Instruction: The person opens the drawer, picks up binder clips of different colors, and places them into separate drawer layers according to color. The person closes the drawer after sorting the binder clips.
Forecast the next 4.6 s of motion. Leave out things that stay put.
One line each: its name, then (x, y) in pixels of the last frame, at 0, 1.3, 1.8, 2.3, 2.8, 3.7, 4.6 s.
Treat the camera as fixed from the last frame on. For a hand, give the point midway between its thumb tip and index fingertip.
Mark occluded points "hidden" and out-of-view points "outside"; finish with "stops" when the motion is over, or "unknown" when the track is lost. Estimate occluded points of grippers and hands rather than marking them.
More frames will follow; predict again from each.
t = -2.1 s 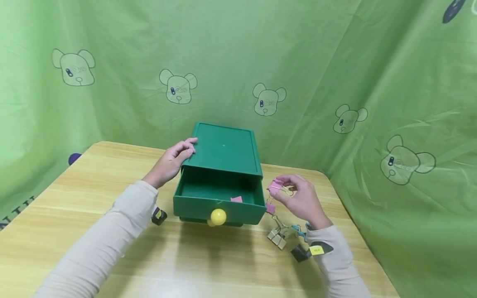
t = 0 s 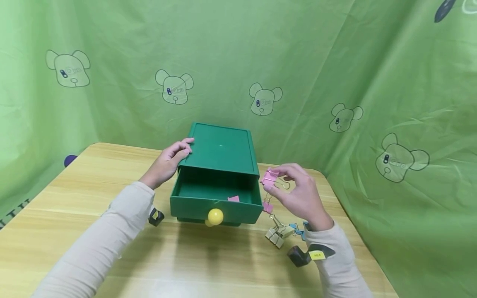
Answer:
pink binder clip: (270, 179) (250, 181) (245, 182) (238, 183) (208, 193) stops
right hand: (279, 179) (262, 182) (256, 181) (250, 183) (251, 180) (269, 170) (277, 173)

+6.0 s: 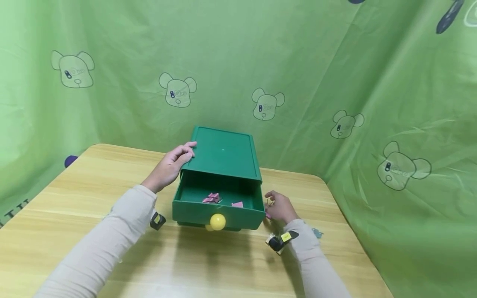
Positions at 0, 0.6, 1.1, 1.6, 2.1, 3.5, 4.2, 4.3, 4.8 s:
large pink binder clip: (268, 213) hidden hidden hidden hidden (266, 199) (265, 193) (265, 193) (266, 189)
right hand: (275, 201) (275, 205) (276, 208) (276, 207) (276, 204) (276, 193) (277, 187) (277, 187) (279, 184)

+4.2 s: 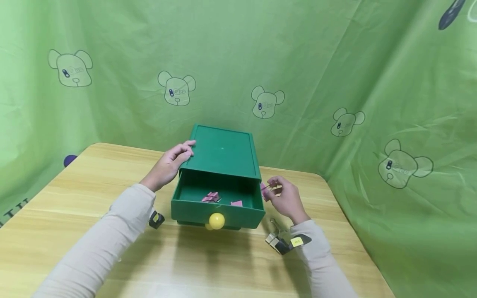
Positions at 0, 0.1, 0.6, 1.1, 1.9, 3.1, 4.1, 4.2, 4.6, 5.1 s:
large pink binder clip: (265, 192) (265, 192) (265, 188) (266, 184) (268, 181) (269, 179) (251, 183) (249, 183) (245, 185) (241, 201)
right hand: (277, 186) (277, 186) (279, 183) (280, 180) (283, 176) (285, 175) (269, 179) stops

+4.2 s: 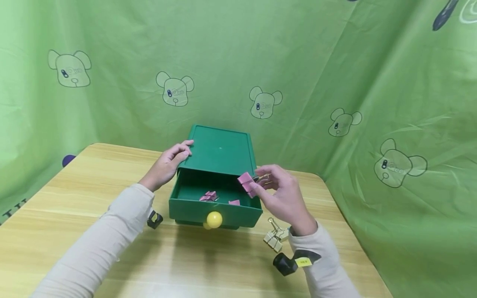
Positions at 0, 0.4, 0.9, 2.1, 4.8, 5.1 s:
large pink binder clip: (247, 183) (243, 185) (239, 201) stops
right hand: (264, 179) (261, 181) (264, 180) (273, 183) (261, 211) (264, 209)

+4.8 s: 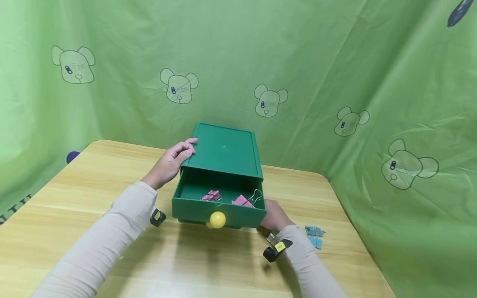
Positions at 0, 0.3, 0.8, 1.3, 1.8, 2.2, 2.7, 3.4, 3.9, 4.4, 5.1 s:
small pink binder clip: hidden hidden hidden (267, 200) (268, 198) (268, 197) (271, 194) (274, 191) (278, 188) (278, 187) (274, 186)
right hand: (265, 211) (268, 208) (272, 205) (276, 200) (277, 197) (278, 195) (281, 192) (285, 189) (288, 186) (288, 184) (283, 183)

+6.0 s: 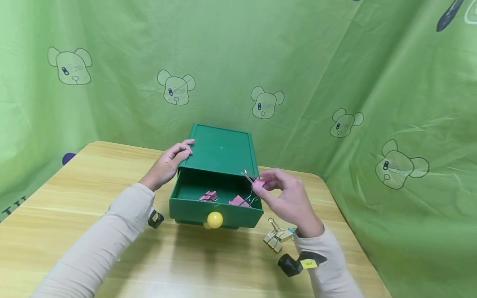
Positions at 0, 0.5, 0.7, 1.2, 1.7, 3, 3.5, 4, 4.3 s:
small pink binder clip: (258, 184) (254, 182) (254, 182) (250, 182) (230, 196) (230, 196) (230, 196) hidden hidden
green drawer with yellow knob: (216, 201) (216, 201) (216, 201) (216, 201) (216, 201) (216, 201) (217, 196) (217, 189) (217, 186)
left hand: (203, 153) (203, 153) (203, 153) (203, 153) (203, 152) (190, 177) (197, 182) (199, 177) (199, 176)
right hand: (268, 183) (263, 181) (261, 181) (257, 181) (256, 179) (274, 188) (266, 186) (264, 181) (264, 180)

